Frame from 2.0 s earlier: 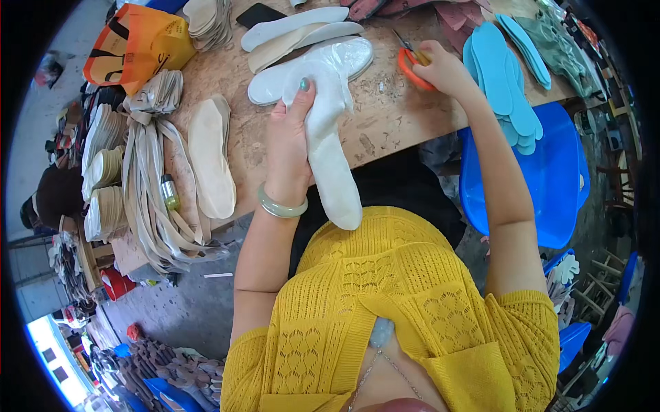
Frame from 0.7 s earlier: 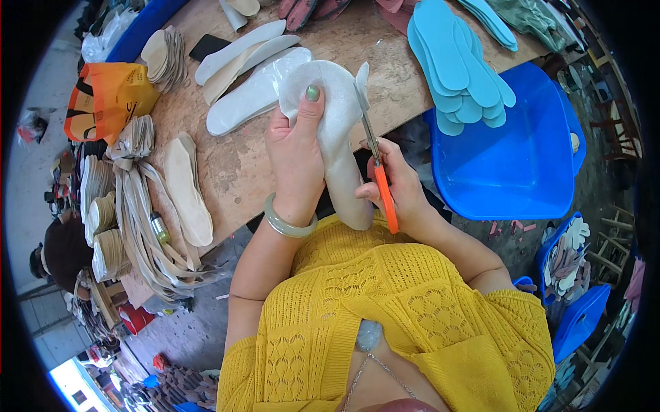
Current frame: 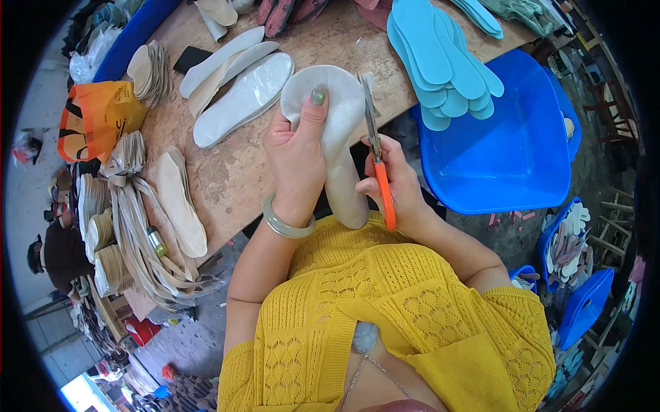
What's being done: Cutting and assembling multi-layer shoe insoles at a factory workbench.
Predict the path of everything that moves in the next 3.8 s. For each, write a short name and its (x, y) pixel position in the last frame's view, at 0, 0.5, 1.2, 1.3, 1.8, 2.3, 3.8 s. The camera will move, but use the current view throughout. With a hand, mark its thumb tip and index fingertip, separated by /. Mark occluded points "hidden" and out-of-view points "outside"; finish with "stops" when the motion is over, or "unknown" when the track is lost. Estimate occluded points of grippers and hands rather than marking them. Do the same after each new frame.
scissors with orange and yellow handles: (378, 165) (383, 154) (349, 62) stops
tan insole cover with white backing: (339, 142) (325, 144) (282, 154) (293, 142) (310, 150) (299, 147) (294, 148)
left hand: (315, 94)/(320, 85) (298, 98)/(300, 87) (224, 124)/(236, 116) (219, 126)/(226, 118) (250, 191)/(241, 191) (276, 218)/(261, 185) (296, 214)/(280, 185)
right hand: (349, 191)/(370, 138) (356, 177)/(376, 137) (298, 173)/(291, 166) (308, 151)/(303, 145) (314, 136)/(311, 122) (317, 185)/(302, 145) (493, 21)/outside

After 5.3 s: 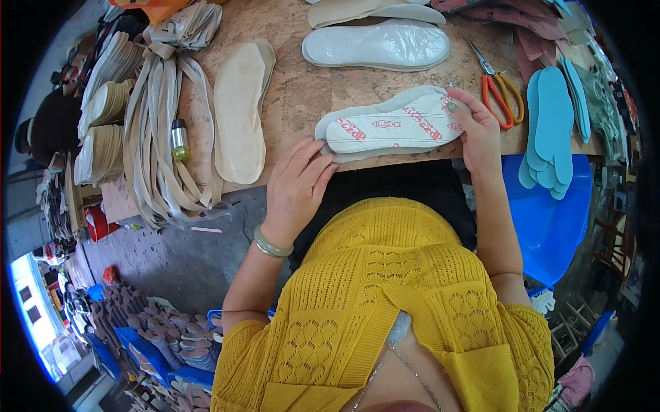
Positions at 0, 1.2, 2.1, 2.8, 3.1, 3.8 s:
tan insole cover with white backing: (373, 109) (380, 109) (363, 116) (396, 117) (380, 124) (381, 129)
blue insole with red-printed white back: (394, 127) (391, 124) (412, 117) hidden hidden hidden
left hand: (330, 168)/(328, 158) (347, 157)/(338, 135) (397, 152)/(399, 115) (401, 137)/(401, 125) (389, 87)/(386, 91) (421, 94)/(413, 84)
right hand: (452, 110)/(447, 91) (443, 102)/(437, 86) (431, 111)/(451, 90) (452, 131)/(456, 91) (425, 93)/(413, 82) (415, 66)/(406, 60)

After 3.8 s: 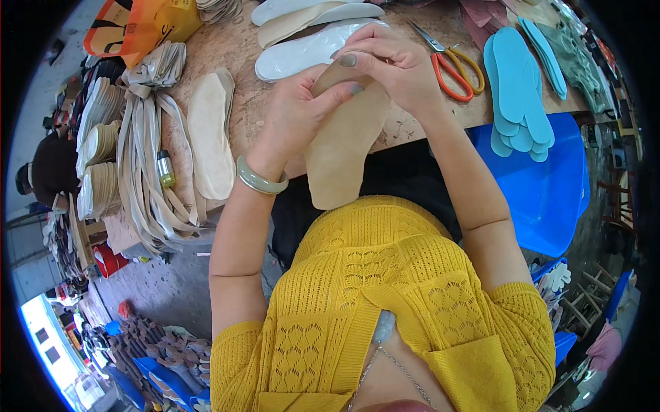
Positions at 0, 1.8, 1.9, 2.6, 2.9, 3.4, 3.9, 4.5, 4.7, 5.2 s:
tan insole cover with white backing: (348, 129) (328, 75) (331, 76) (344, 103) (332, 83) (332, 95) (296, 75) (271, 85) (203, 126) (209, 139)
left hand: (357, 85)/(351, 78) (319, 81)/(326, 83) (320, 84)/(328, 87) (318, 103)/(322, 131) (299, 87)/(319, 104) (281, 84)/(317, 98) (268, 76)/(285, 98) (243, 116)/(253, 119) (193, 148)/(198, 152) (285, 99)/(288, 93)
right hand: (348, 61)/(340, 58) (345, 100)/(339, 95) (345, 96)/(342, 88) (341, 57)/(335, 60) (337, 99)/(340, 94) (349, 80)/(333, 86) (319, 147)/(322, 158) (288, 171)/(290, 179) (298, 136)/(294, 124) (319, 64)/(319, 56)

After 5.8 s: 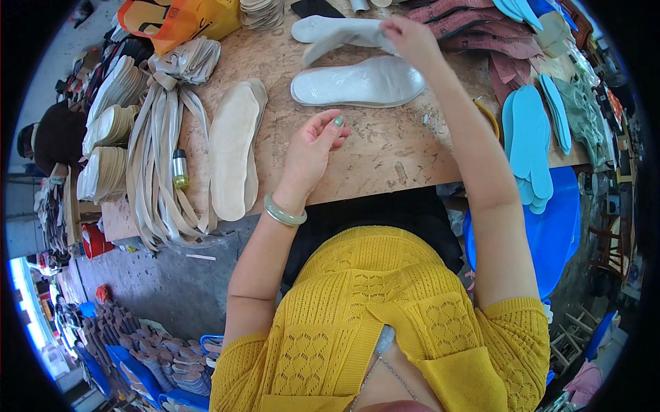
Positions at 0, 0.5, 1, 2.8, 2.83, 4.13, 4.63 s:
tan insole cover with white backing: (349, 37) (399, 87) (441, 167) (435, 243) (429, 241) (401, 182) (436, 215)
left hand: (336, 121)/(340, 114) (357, 66)/(387, 69) (339, 109)/(337, 101) (368, 166)/(365, 179) (369, 175)/(364, 187) (336, 145)/(346, 145) (364, 136)/(366, 142)
right hand: (384, 35)/(377, 20) (398, 70)/(379, 53) (445, 139)/(436, 127) (371, 198)/(383, 182) (372, 209)/(384, 193) (364, 175)/(360, 174) (381, 185)/(380, 198)

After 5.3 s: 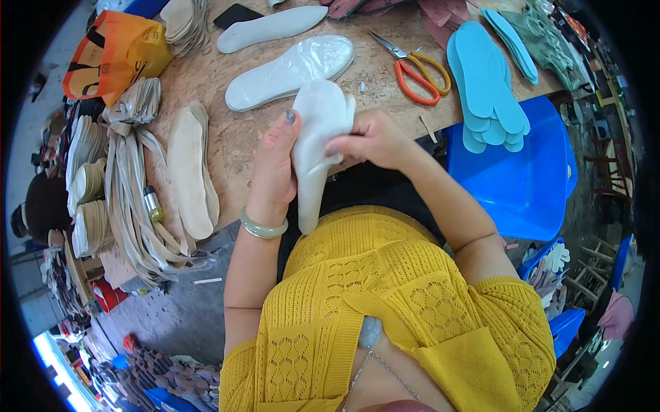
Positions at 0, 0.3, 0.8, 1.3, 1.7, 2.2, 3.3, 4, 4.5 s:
scissors with orange and yellow handles: (412, 67) (405, 64) (416, 64) (404, 185) (404, 186) (408, 183) (418, 185) (421, 74) (400, 58)
tan insole cover with white backing: (318, 144) (325, 135) (309, 133) (322, 123) (330, 121) (341, 119) (370, 135) (366, 141) (339, 148)
left hand: (298, 113)/(309, 111) (314, 122)/(320, 107) (315, 133)/(311, 111) (343, 139)/(334, 117) unknown
right hand: (328, 144)/(327, 145) (404, 64)/(408, 48) (423, 84)/(429, 48) (379, 226)/(392, 157) (377, 224)/(392, 158) (380, 217)/(398, 157) (393, 216)/(411, 159) (415, 86)/(428, 62) (347, 157)/(343, 151)

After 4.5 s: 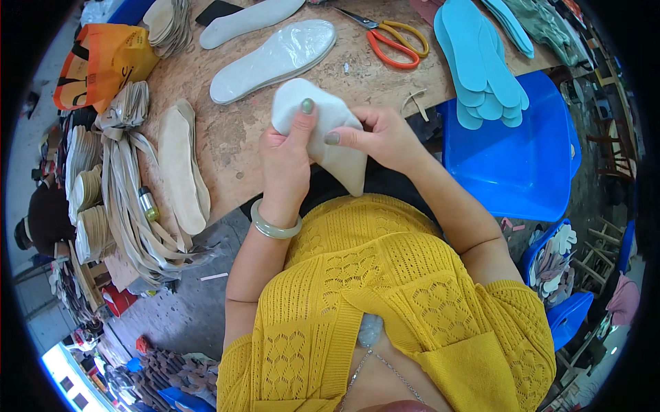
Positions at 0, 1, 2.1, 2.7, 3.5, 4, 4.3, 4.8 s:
tan insole cover with white backing: (325, 131) (309, 136) (321, 116) (316, 119) (294, 123) stops
blue insole with red-printed white back: hidden hidden hidden hidden (490, 12) (381, 103) (350, 144) (314, 124)
thin tan fabric offcuts: (417, 103) (431, 161) hidden hidden hidden hidden hidden hidden
left hand: (307, 105)/(318, 107) (284, 94)/(298, 91) (275, 166)/(286, 147) (281, 182)/(281, 156) (293, 187)/(285, 157) (323, 162)/(325, 140) (290, 185)/(284, 160) (280, 195)/(269, 178)
right hand: (333, 139)/(330, 133) (429, 153)/(437, 138) (367, 85)/(360, 64) (345, 131)/(335, 93) (524, 50)/(516, 23) (377, 122)/(374, 87) (410, 96)/(412, 63) (367, 81)/(363, 63)

